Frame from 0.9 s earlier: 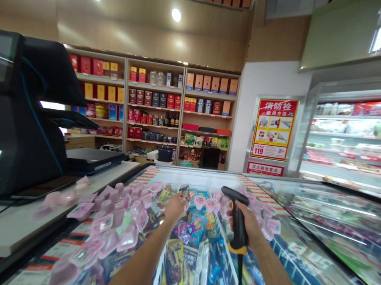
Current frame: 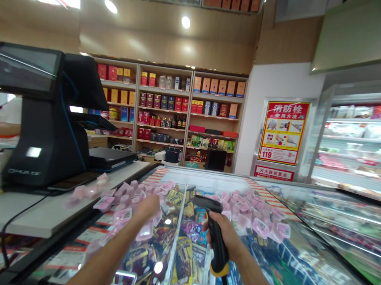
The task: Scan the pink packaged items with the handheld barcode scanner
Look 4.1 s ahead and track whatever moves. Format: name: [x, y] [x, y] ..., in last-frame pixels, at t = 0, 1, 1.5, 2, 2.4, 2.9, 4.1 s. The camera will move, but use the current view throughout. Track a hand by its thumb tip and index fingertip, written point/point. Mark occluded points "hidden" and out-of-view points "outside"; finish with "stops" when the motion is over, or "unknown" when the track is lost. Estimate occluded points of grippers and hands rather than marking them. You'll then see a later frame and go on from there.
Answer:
black and yellow barcode scanner: [215, 234] [238, 220] [232, 224] [213, 232] [215, 233] [236, 225] [210, 238]
pink jelly cup: hidden [195, 202] [209, 202] hidden hidden hidden hidden
pink jelly cup: hidden hidden hidden [156, 216] [177, 194] [189, 207] hidden
left hand: [162, 204]/[158, 203] [192, 201]/[189, 201] [192, 199]/[190, 199] [161, 208]/[160, 211] [174, 191]/[176, 192] [189, 199]/[188, 199] [157, 204]/[160, 195]
right hand: [212, 211]/[206, 219] [233, 202]/[230, 208] [228, 204]/[224, 211] [208, 209]/[205, 217] [212, 209]/[206, 219] [231, 205]/[228, 212] [203, 216]/[200, 226]

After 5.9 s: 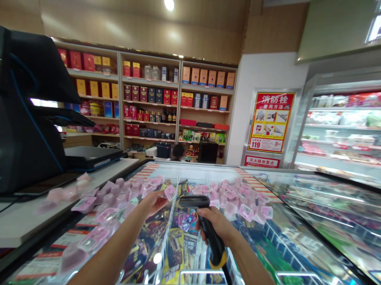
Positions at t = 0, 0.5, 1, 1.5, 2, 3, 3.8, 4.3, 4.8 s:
black and yellow barcode scanner: [208, 228] [233, 215] [216, 220] [205, 224] [200, 230] [225, 215] [198, 224] [197, 225] [208, 218]
pink jelly cup: [170, 192] [191, 197] hidden hidden hidden hidden hidden hidden hidden
pink jelly cup: hidden hidden hidden [148, 187] [163, 193] [196, 190] hidden hidden hidden
pink jelly cup: hidden hidden hidden hidden hidden hidden hidden [154, 191] [168, 194]
left hand: [166, 188]/[170, 190] [191, 196]/[189, 194] [170, 192]/[168, 186] [158, 196]/[157, 194] [164, 185]/[166, 188] [186, 193]/[183, 191] [132, 206]/[129, 205] [152, 195]/[155, 183] [164, 200]/[168, 191]
right hand: [199, 210]/[198, 222] [226, 198]/[223, 204] [210, 201]/[207, 208] [198, 204]/[197, 212] [194, 209]/[191, 225] [220, 197]/[217, 203] [191, 205]/[189, 215] [192, 204]/[188, 214] [202, 198]/[198, 206]

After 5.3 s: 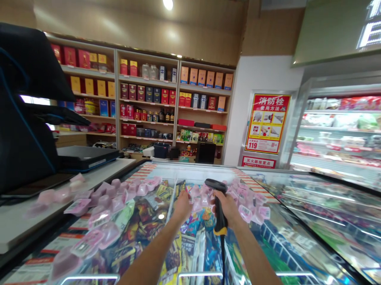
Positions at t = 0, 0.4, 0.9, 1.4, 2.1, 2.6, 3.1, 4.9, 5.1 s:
black and yellow barcode scanner: [219, 207] [196, 217] [183, 224] [189, 224] [202, 222] [218, 215] [195, 224] [219, 212] [205, 217]
pink jelly cup: hidden hidden hidden hidden [166, 197] [192, 195] hidden hidden hidden
left hand: [192, 199]/[191, 198] [152, 204]/[157, 189] [122, 227]/[122, 211] [123, 213]/[125, 202] [162, 201]/[163, 195] [192, 208]/[187, 189] [139, 209]/[143, 204] unknown
right hand: [215, 190]/[213, 197] [190, 199]/[188, 207] [178, 204]/[175, 220] [185, 203]/[181, 216] [197, 202]/[193, 210] [214, 198]/[210, 205] [191, 203]/[187, 212] [215, 194]/[209, 202] [202, 197]/[198, 206]

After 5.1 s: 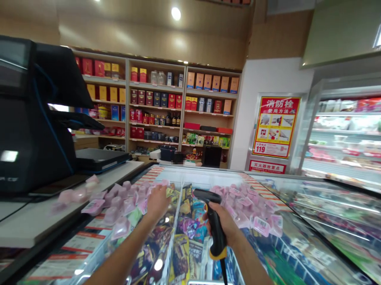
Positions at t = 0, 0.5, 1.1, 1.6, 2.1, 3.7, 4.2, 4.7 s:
black and yellow barcode scanner: [214, 222] [191, 236] [206, 228] [227, 220] [196, 229] [219, 215] [220, 217] [192, 225]
pink jelly cup: hidden [155, 199] [165, 199] [200, 201] hidden hidden hidden hidden
pink jelly cup: hidden hidden hidden hidden hidden [182, 204] [198, 199] hidden
left hand: [171, 198]/[170, 189] [154, 195]/[153, 195] [165, 193]/[164, 192] [201, 200]/[198, 199] [138, 204]/[139, 197] [178, 195]/[176, 194] [198, 200]/[195, 197] [134, 201]/[135, 201]
right hand: [211, 202]/[207, 211] [185, 215]/[180, 220] [200, 207]/[196, 217] [222, 201]/[219, 209] [191, 210]/[187, 219] [215, 196]/[212, 204] [216, 198]/[213, 204] [188, 205]/[185, 214]

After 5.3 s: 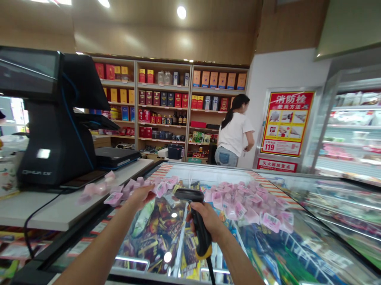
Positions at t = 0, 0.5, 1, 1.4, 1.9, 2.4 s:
black and yellow barcode scanner: [198, 222] [219, 210] [233, 210] [225, 212] [204, 218] [205, 220]
pink jelly cup: [149, 195] [178, 197] [202, 189] hidden hidden hidden
pink jelly cup: hidden hidden hidden hidden [161, 192] [174, 201]
left hand: [155, 184]/[157, 184] [176, 188]/[176, 188] [203, 189]/[200, 188] [173, 184]/[173, 176] [163, 193]/[161, 194] [175, 200]/[173, 195]
right hand: [193, 204]/[188, 209] [213, 193]/[211, 200] [228, 192]/[223, 200] [221, 194]/[217, 200] [199, 200]/[196, 207] [200, 201]/[197, 208]

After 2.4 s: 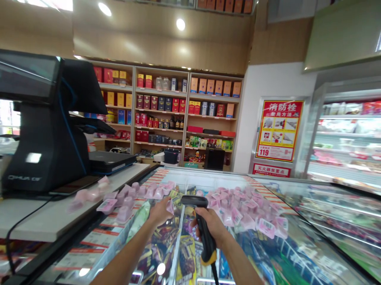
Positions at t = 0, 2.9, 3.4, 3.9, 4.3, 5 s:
black and yellow barcode scanner: [202, 226] [201, 226] [223, 213] [234, 212] [230, 212] [218, 220]
pink jelly cup: hidden [165, 191] [182, 198] [207, 196] hidden hidden
pink jelly cup: hidden [172, 185] [172, 185] [172, 185] [175, 183] [183, 191]
left hand: [172, 206]/[170, 200] [162, 189]/[165, 191] [182, 194]/[182, 195] [210, 201]/[207, 198] [181, 184]/[178, 179] [182, 195]/[181, 186]
right hand: [198, 207]/[194, 214] [196, 206]/[193, 215] [219, 196]/[216, 203] [230, 195]/[226, 203] [227, 196]/[223, 202] [214, 200]/[210, 211]

